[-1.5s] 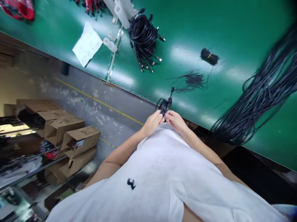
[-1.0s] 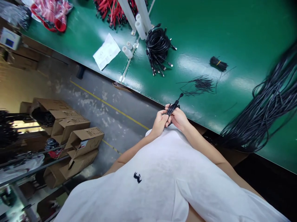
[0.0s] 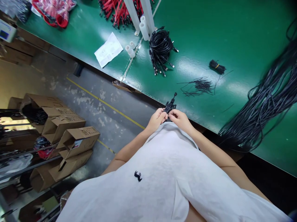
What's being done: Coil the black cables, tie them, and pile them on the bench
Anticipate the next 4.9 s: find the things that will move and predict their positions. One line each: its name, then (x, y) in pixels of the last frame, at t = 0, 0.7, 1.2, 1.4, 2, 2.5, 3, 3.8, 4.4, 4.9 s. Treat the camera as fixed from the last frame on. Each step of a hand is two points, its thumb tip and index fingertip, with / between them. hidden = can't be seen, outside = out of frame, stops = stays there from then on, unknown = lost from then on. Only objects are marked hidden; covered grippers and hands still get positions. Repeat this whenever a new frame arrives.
black cable: (169, 109) (168, 121) (168, 121) (171, 117) (175, 108) (170, 104) (170, 108) (173, 91) (173, 41) (158, 50)
left hand: (167, 112)/(167, 113) (173, 121)/(171, 123) (177, 117)/(178, 117) (176, 108)/(178, 103) (177, 108)/(177, 106) (171, 103)/(170, 103) (170, 108)/(172, 107) (181, 96)/(183, 94) (166, 32)/(168, 32) (153, 45)/(155, 43)
right hand: (169, 115)/(169, 118) (170, 121)/(173, 121) unknown

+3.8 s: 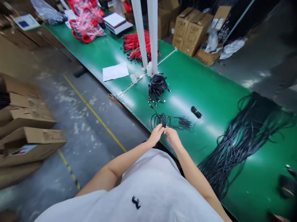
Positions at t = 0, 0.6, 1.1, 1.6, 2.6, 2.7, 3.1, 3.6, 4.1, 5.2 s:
black cable: (160, 121) (168, 85) (157, 85) hidden hidden hidden hidden hidden hidden hidden
black cable: hidden hidden hidden hidden (196, 178) (196, 180) outside (174, 156) (147, 148) (138, 150)
left hand: (166, 127)/(167, 126) (164, 78)/(166, 79) (154, 80)/(156, 80) unknown
right hand: (164, 127)/(165, 133) (175, 134)/(175, 138) (164, 136)/(161, 139) (174, 170)/(174, 172) (185, 182)/(180, 182) (186, 182)/(180, 183) unknown

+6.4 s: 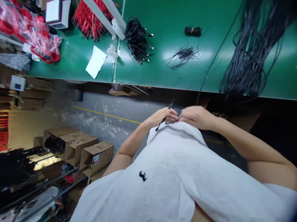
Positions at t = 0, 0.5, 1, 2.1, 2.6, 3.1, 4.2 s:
black cable: (171, 110) (169, 112) (149, 108) (156, 112) (143, 107) (161, 114) (163, 117)
left hand: (171, 108)/(174, 114) (159, 104)/(169, 107) (134, 99)/(139, 90) (140, 98)/(148, 92) (143, 97)/(148, 95) (159, 111)/(166, 118) (154, 111)/(162, 117)
right hand: (178, 121)/(181, 123) (192, 101)/(191, 105) (195, 117)/(196, 121) (211, 92)/(212, 94) (187, 113)/(187, 114) (180, 93)/(178, 98) (189, 99)/(191, 104)

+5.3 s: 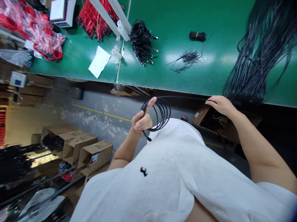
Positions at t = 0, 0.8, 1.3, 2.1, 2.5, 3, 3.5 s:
black cable: (157, 115) (169, 113) (168, 116) (154, 106) (152, 107) (162, 105) (157, 87)
left hand: (140, 107)/(148, 100) (174, 119)/(178, 121) (168, 118)/(164, 128) (146, 102)/(151, 105) (140, 103)/(147, 110) (156, 91)/(160, 98) (154, 83)/(156, 89)
right hand: (207, 101)/(206, 104) (178, 116)/(180, 117) (168, 115)/(165, 111) (161, 101)/(161, 106) (156, 99)/(160, 102) (159, 92)/(158, 93) (201, 69)/(202, 69)

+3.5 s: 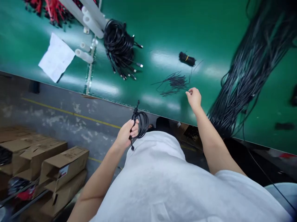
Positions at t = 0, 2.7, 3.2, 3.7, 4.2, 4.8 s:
black cable: (140, 124) (146, 108) (150, 109) (146, 113) (140, 110) (151, 100)
left hand: (136, 120)/(138, 123) (143, 109)/(142, 97) (149, 104)/(150, 102) (141, 102)/(142, 100) (142, 109)/(143, 108) (155, 101)/(158, 100)

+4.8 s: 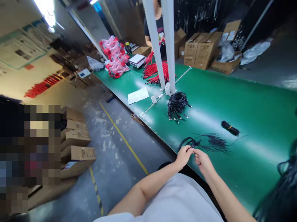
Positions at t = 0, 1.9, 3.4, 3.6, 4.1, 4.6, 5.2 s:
black cable: hidden (235, 218) (164, 174) (163, 198) (168, 219) (154, 182) outside
left hand: (191, 148)/(193, 148) (181, 175)/(181, 172) (161, 186)/(167, 182) (156, 206)/(163, 208) outside (144, 170)/(154, 174) outside
right hand: (191, 148)/(193, 153) (226, 213)/(224, 218) (239, 192)/(253, 194) (167, 198)/(167, 187) outside/(177, 219) outside outside

